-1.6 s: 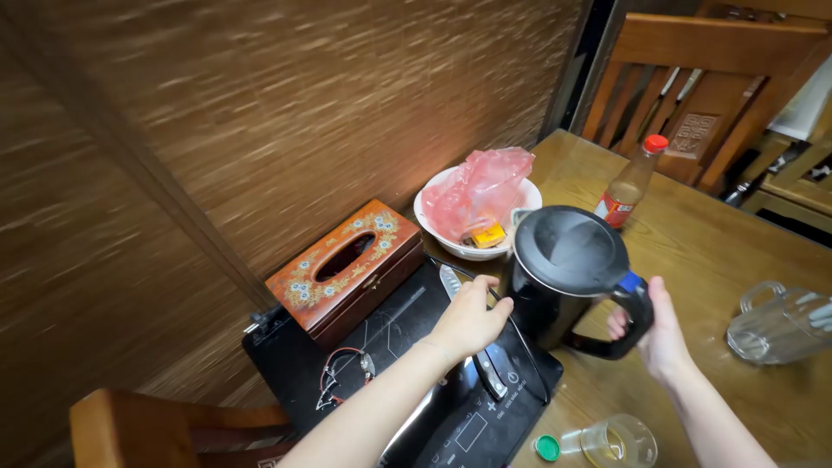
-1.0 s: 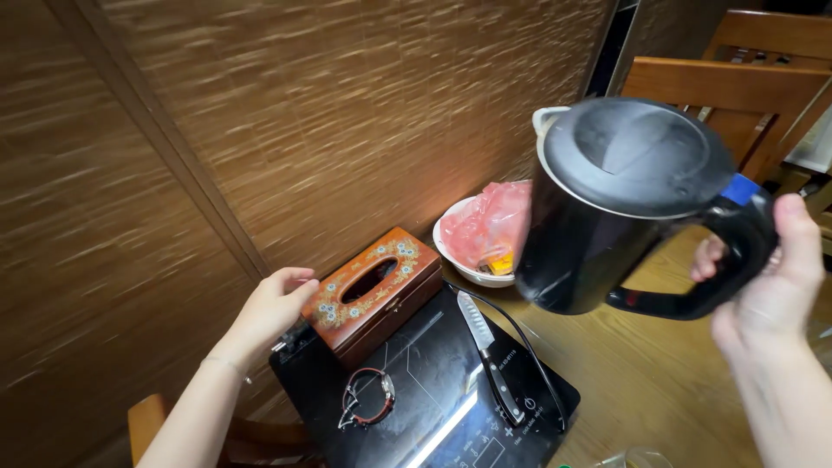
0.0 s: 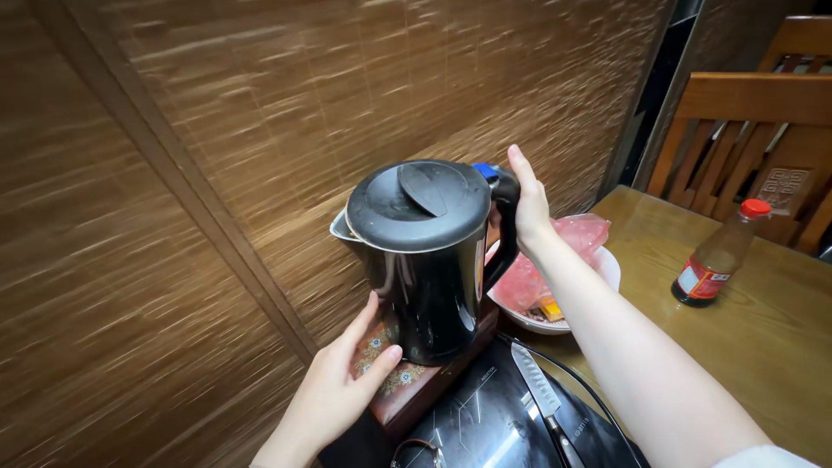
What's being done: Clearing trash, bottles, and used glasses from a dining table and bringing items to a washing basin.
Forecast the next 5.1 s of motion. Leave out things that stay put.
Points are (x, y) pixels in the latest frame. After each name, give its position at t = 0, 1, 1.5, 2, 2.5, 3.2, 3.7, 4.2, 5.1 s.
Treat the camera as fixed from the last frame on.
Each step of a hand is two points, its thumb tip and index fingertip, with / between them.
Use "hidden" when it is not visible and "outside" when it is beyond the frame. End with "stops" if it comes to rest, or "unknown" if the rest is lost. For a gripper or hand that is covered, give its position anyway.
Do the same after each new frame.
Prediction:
wristwatch with brown strap: (419, 455) (434, 458) outside (374, 357) (383, 374) (369, 370) stops
kitchen knife with black handle: (546, 406) outside outside outside outside outside outside outside (791, 455)
left hand: (395, 349)/(374, 287) outside outside (345, 371)/(345, 370) (374, 410)/(368, 375) outside outside (708, 454)/(664, 393) (542, 265)/(542, 254)
right hand: (514, 148)/(491, 194) outside outside outside outside outside outside outside outside

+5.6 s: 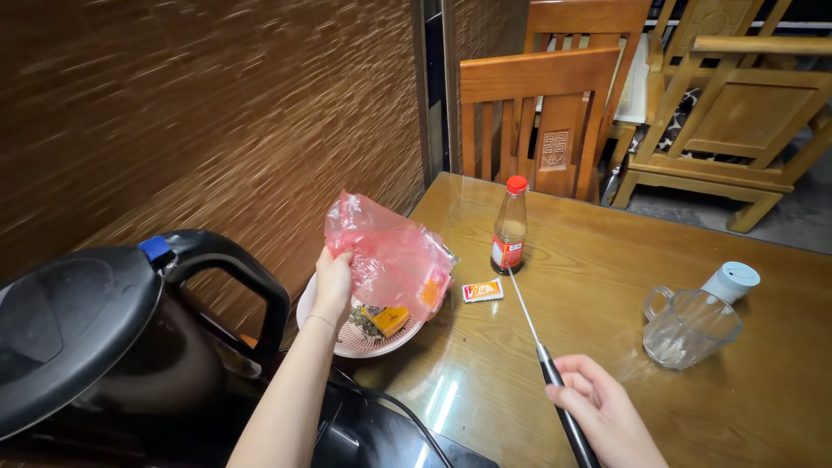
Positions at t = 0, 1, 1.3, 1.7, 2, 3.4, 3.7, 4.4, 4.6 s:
kitchen knife with black handle: (541, 351) (528, 357) (521, 357) (513, 358) (513, 358) (513, 358) (513, 358) (594, 348) (718, 397)
pink plastic bag: (387, 256) (366, 285) (373, 299) (358, 296) (364, 274) (354, 314) (347, 293) (488, 309) (653, 380)
orange and white sauce packet: (482, 290) (482, 290) (482, 290) (479, 291) (471, 297) (409, 298) stops
small silver sachet: hidden (402, 296) (402, 296) (402, 296) (371, 229) (413, 256) (384, 294) stops
left hand: (352, 252)/(355, 235) (336, 251)/(340, 228) (356, 280)/(364, 229) (394, 313)/(387, 293) (356, 247)/(354, 253) (336, 282)/(316, 290) (321, 270)/(322, 276) (419, 268)/(436, 270) (542, 305)/(573, 312)
right hand: (551, 393)/(552, 375) (527, 374)/(535, 368) (527, 385)/(536, 364) (489, 307)/(494, 297) (476, 294)/(472, 273) (405, 268)/(425, 246) (497, 356)/(514, 335) (600, 378)/(603, 385) (709, 439)/(699, 429)

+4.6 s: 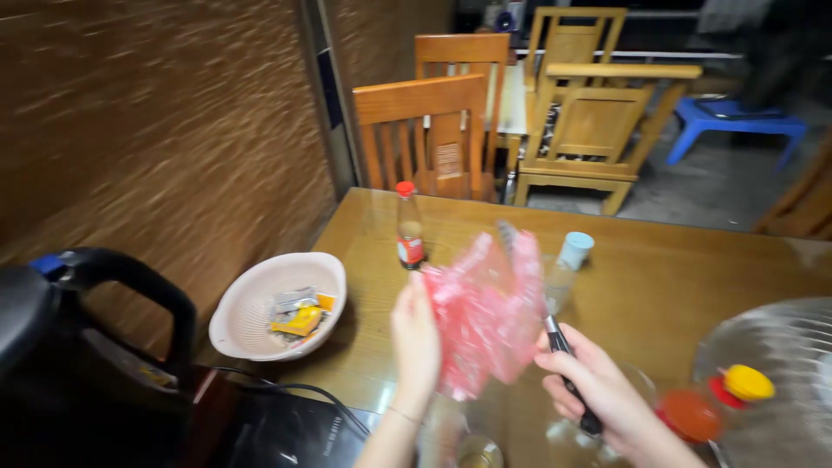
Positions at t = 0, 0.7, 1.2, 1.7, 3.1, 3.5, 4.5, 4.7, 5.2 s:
kitchen knife with black handle: (551, 328) outside outside hidden hidden hidden hidden hidden hidden
pink plastic bag: (481, 312) outside outside hidden hidden hidden hidden hidden hidden
left hand: (417, 278)/(445, 282) outside/(729, 458) outside unknown
right hand: (545, 359)/(541, 354) outside outside unknown

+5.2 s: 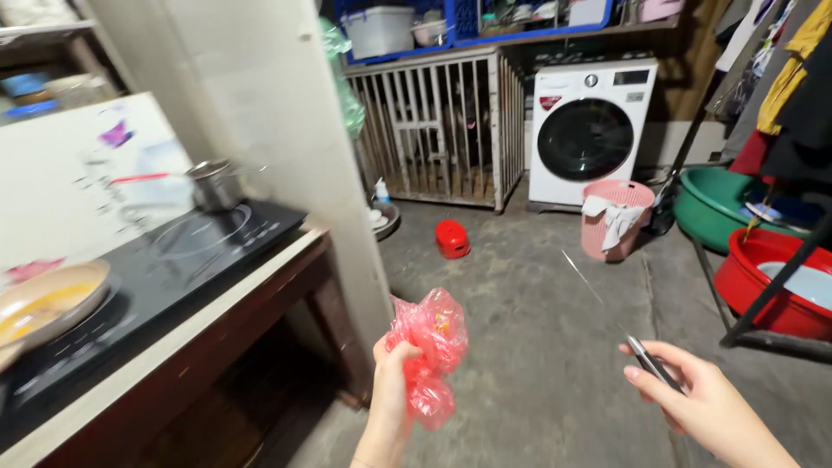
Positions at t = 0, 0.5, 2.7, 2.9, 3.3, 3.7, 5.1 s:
kitchen knife with black handle: (630, 341) (535, 208) (391, 224) (386, 227) (383, 231) (376, 224) (376, 224)
pink plastic bag: (426, 348) (446, 240) (351, 243) (358, 249) (369, 258) (331, 243) (351, 242)
left hand: (413, 348)/(404, 327) (426, 241)/(428, 235) (347, 247)/(342, 252) unknown
right hand: (623, 369)/(625, 353) (535, 224)/(536, 218) (399, 228)/(401, 228) (392, 232)/(394, 230) (388, 236)/(388, 233) (376, 234)/(375, 235) (356, 246)/(353, 244)

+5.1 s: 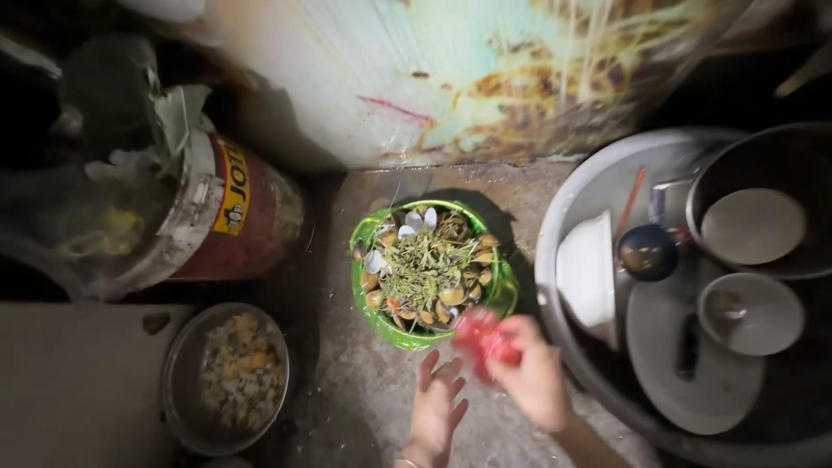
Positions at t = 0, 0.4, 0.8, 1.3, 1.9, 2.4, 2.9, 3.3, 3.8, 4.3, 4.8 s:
pink plastic bag: (484, 342) (486, 287) (478, 295) (478, 295) (478, 295) hidden hidden hidden hidden hidden hidden
left hand: (450, 365)/(434, 353) (415, 415)/(385, 403) (426, 409)/(400, 394) outside/(389, 450) unknown
right hand: (487, 357)/(497, 327) (480, 299)/(492, 290) (496, 307)/(493, 289) (672, 453)/(636, 424) unknown

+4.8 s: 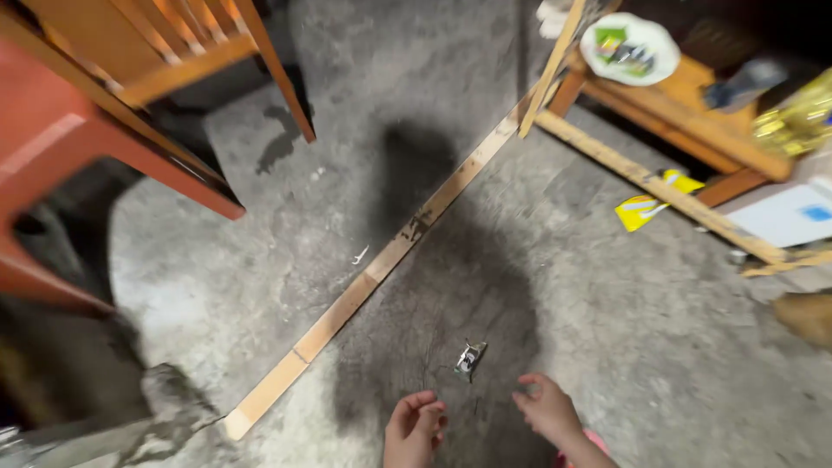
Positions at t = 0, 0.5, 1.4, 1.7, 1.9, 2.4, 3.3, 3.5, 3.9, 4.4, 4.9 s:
silver and black foil packet: (469, 359) (465, 356) (653, 114) (657, 64) (636, 51) (636, 51) (636, 51) (636, 51) (636, 51) hidden hidden
yellow chip bag: (654, 202) (654, 202) (654, 202) (654, 202) (654, 202) (654, 202) (589, 167) (600, 87) (522, 32) hidden hidden
left hand: (432, 405)/(431, 397) (437, 359)/(438, 354) (570, 155)/(568, 150) (557, 145)/(555, 142) (560, 166)/(558, 165) (571, 204)/(569, 201) (588, 95)/(578, 87) (571, 69)/(557, 62) unknown
right hand: (515, 394)/(518, 379) (460, 371)/(463, 350) (657, 121)/(651, 129) (674, 75)/(664, 84) (671, 88)/(669, 90) (637, 233)/(641, 236) (631, 177)/(610, 195) (656, 87)/(626, 114) outside/(638, 33) unknown

